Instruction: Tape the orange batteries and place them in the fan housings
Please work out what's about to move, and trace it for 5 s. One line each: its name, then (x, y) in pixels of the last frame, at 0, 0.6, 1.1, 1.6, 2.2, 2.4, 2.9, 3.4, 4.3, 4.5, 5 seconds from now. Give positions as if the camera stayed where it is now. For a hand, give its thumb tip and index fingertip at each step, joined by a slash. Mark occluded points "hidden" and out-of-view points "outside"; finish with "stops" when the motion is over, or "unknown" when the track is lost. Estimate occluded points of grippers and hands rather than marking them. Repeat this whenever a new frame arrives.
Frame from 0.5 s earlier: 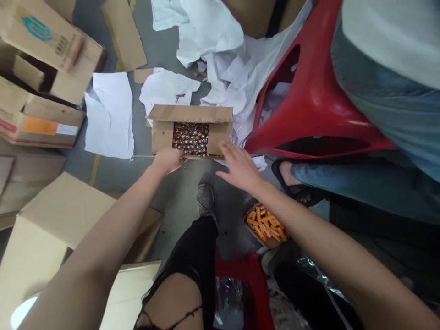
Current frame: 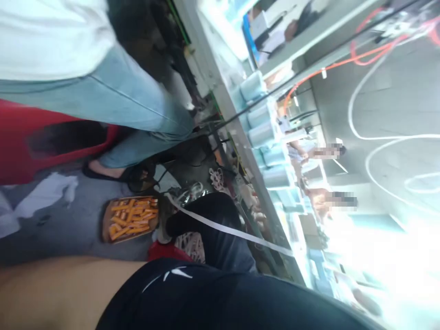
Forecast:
orange battery: hidden hidden hidden hidden hidden outside (105, 239) hidden hidden hidden hidden
orange battery: hidden hidden hidden hidden hidden hidden hidden hidden outside outside (127, 228)

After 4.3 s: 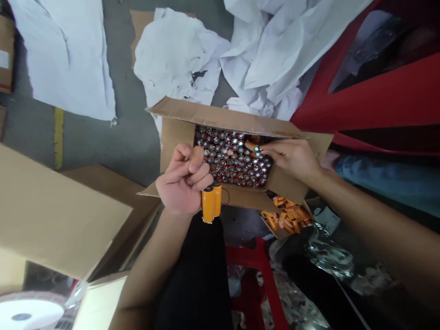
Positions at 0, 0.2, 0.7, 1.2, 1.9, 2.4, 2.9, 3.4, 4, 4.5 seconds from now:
small bunch of orange batteries: (211, 203) (232, 212) hidden hidden hidden hidden hidden hidden hidden hidden
orange battery: (253, 148) (274, 162) (303, 224) hidden hidden hidden hidden hidden hidden hidden
left hand: (197, 157)/(189, 161) (223, 174)/(212, 175) (317, 275)/(319, 279) (252, 164)/(244, 166) (241, 175)/(242, 174) (235, 174)/(237, 175) stops
right hand: (262, 151)/(254, 154) (296, 170)/(281, 171) (316, 234)/(301, 230) (267, 173)/(257, 172) (258, 162)/(252, 161) (247, 170)/(241, 165) (246, 162)/(236, 161) (244, 164)/(233, 161) (239, 163)/(235, 164) (250, 162)/(241, 163)

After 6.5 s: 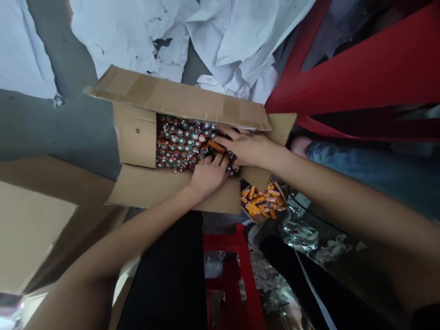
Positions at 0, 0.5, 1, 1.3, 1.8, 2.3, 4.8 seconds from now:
left hand: (229, 172)/(226, 158) (236, 168)/(222, 149) (230, 167)/(226, 151) (229, 166)/(225, 153) (229, 166)/(223, 154) (226, 173)/(222, 158) (256, 195)/(251, 190)
right hand: (227, 160)/(213, 142) (232, 155)/(218, 145) (231, 153)/(221, 145) (224, 156)/(222, 147) (230, 151)/(227, 147) (232, 155)/(226, 152) (269, 208)/(270, 206)

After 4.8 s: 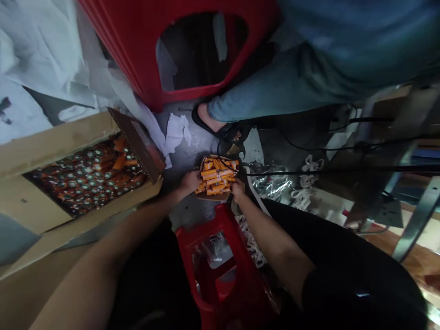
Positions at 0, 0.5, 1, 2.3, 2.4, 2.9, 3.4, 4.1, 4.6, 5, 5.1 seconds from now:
small cardboard tray of orange batteries: (217, 177) (207, 265) hidden hidden hidden hidden hidden hidden hidden hidden hidden
left hand: (205, 180)/(201, 177) (190, 289)/(182, 286) unknown
right hand: (227, 181)/(228, 179) (247, 276)/(249, 276) unknown

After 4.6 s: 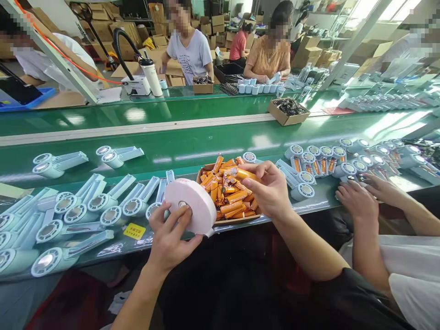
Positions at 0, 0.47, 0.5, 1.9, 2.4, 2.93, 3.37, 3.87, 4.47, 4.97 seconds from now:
white tape roll: (189, 206) (172, 214) (176, 213) (209, 205) outside outside outside outside (179, 231) (184, 216)
orange battery: (244, 174) (238, 208) (235, 221) hidden hidden outside hidden hidden hidden hidden
left hand: (194, 228)/(193, 212) (191, 228)/(178, 215) (196, 227)/(181, 213) (229, 234)/(219, 217) unknown
right hand: (242, 180)/(256, 176) (240, 219)/(233, 210) (237, 230)/(232, 217) unknown

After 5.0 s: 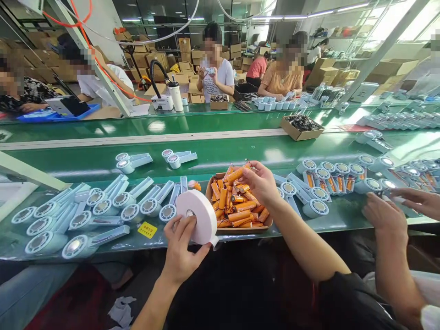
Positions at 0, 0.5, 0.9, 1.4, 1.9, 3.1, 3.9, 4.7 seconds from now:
white tape roll: (195, 216) (207, 208) (213, 213) (226, 231) (227, 199) (227, 199) (228, 203) (200, 190)
orange battery: (235, 175) (249, 190) (239, 196) (267, 188) (324, 173) (240, 159) hidden (249, 157)
light blue fan housing: (175, 154) (175, 154) (175, 154) (175, 154) (175, 154) (235, 158) (237, 154) (245, 154)
left hand: (203, 236)/(197, 221) (211, 227)/(211, 213) (208, 230)/(217, 219) (234, 246)/(229, 232) (202, 166)/(204, 165) (234, 156)/(235, 157) (222, 223)/(233, 200) (199, 207)/(203, 194)
right hand: (239, 168)/(239, 167) (249, 189)/(247, 178) (235, 202)/(228, 194) (273, 183)/(273, 179) (321, 174)/(332, 174) (238, 163)/(238, 158) (236, 165)/(230, 157) (226, 184)/(229, 180)

